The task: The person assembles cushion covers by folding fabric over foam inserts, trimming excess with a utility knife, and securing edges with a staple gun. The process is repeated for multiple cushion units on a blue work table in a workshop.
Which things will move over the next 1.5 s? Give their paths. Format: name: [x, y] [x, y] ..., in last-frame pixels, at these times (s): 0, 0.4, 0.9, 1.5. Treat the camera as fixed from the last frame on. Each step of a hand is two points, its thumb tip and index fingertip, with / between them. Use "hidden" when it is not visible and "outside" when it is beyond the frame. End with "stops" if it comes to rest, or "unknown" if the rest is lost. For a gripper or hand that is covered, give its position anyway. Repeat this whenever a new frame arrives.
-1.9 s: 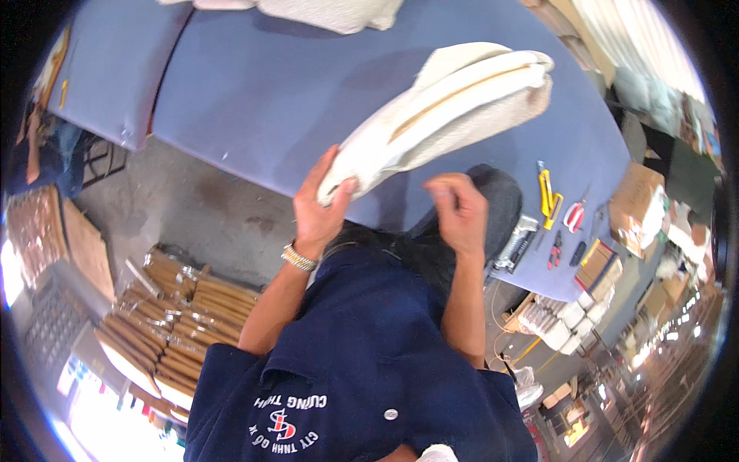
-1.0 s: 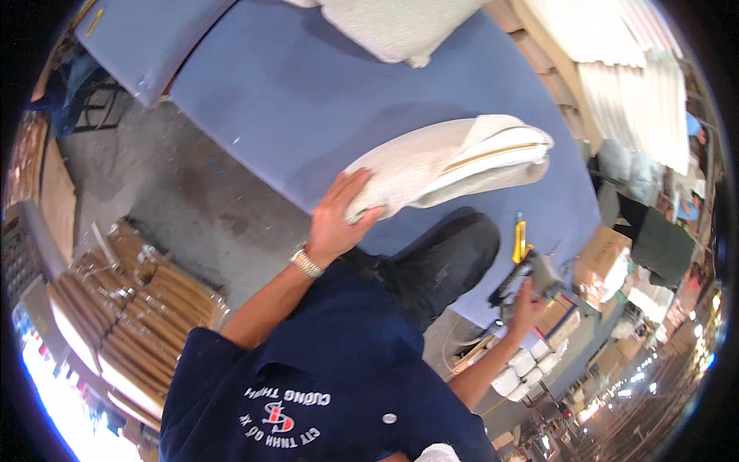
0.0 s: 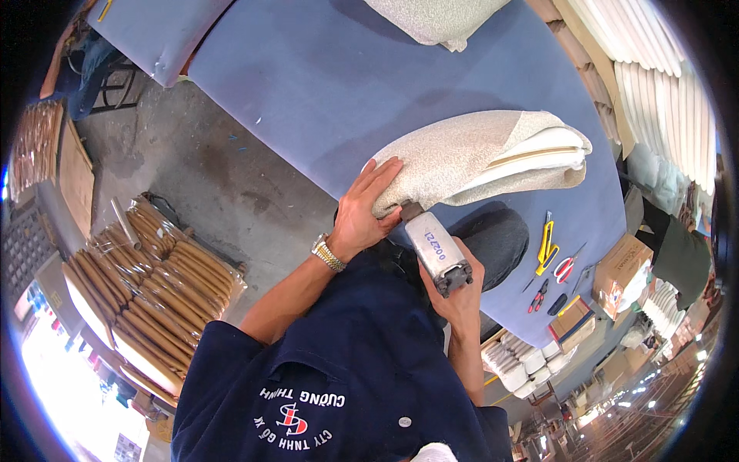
gray pneumatic staple gun: [436, 251] [427, 254] [418, 253] [434, 240]
left hand: [398, 209]/[400, 161] [393, 212]/[399, 163] [390, 219]/[401, 163] [391, 195]/[389, 146]
right hand: [422, 259]/[430, 244] [417, 269]/[426, 236] [407, 270]/[416, 232] [421, 257]/[439, 224]

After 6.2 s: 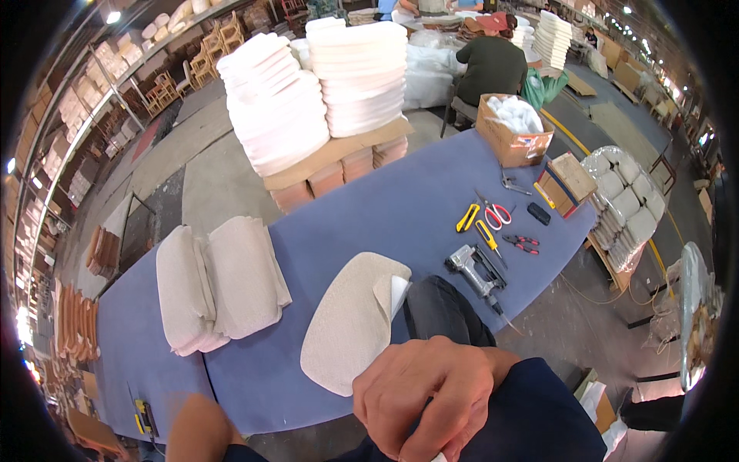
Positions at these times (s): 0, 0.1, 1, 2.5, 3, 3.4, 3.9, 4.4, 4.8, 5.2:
curved cushion with beige fabric cover: [350, 321] [350, 321] [348, 319] [401, 347] [410, 344] [412, 345] [390, 370] [374, 368] stops
right hand: outside/[407, 460] [422, 457]/[404, 456] [351, 222]/[334, 213] [427, 323]/[439, 306] [456, 322]/[471, 326] [467, 315]/[470, 327] [420, 338]/[425, 341] [417, 343]/[422, 341] [417, 342]/[422, 342] [424, 336]/[430, 341]

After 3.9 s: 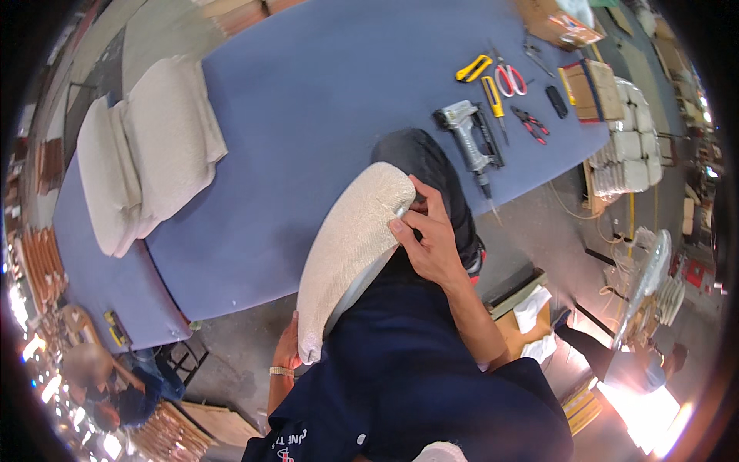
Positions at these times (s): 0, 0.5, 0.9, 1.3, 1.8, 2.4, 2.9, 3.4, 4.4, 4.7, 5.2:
curved cushion with beige fabric cover: [348, 248] [327, 245] [329, 248] [329, 248] [332, 238] [350, 224] [338, 267] [348, 270] [331, 238] stops
gray pneumatic staple gun: [469, 136] [469, 136] [469, 136] [469, 136] [469, 136] [469, 136] [469, 136] [469, 136] [488, 164] [431, 198] [420, 203]
left hand: [293, 313]/[309, 313] [387, 258]/[365, 206] [380, 258]/[370, 206] [377, 257]/[379, 204] [371, 251]/[380, 205] [355, 231]/[357, 182] [371, 198]/[347, 165] [371, 195]/[346, 166] [380, 193]/[349, 166] [378, 197]/[351, 166] [370, 206]/[349, 163]
right hand: [392, 224]/[396, 226] [386, 229]/[394, 226] [386, 228]/[393, 229] [396, 220]/[403, 227] [392, 220]/[397, 225] [364, 199]/[372, 209] [373, 194]/[373, 206] [376, 195]/[376, 203] [464, 187]/[474, 168] [416, 221]/[420, 202] [411, 218]/[411, 193]

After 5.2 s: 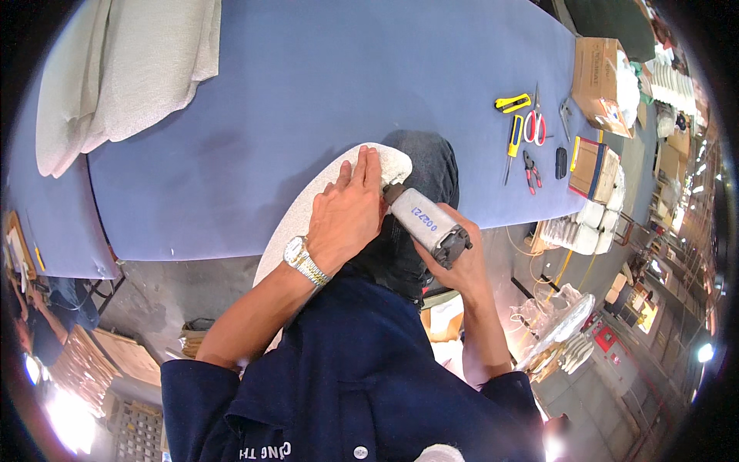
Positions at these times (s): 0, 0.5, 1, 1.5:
curved cushion with beige fabric cover: [304, 211] [303, 212] [296, 220] [293, 224]
left hand: [369, 203]/[367, 150] [377, 204]/[370, 151] [370, 211]/[356, 158] [371, 211]/[355, 161]
right hand: [415, 238]/[424, 213] [412, 244]/[422, 210] [407, 241]/[416, 214] [403, 244]/[408, 224]

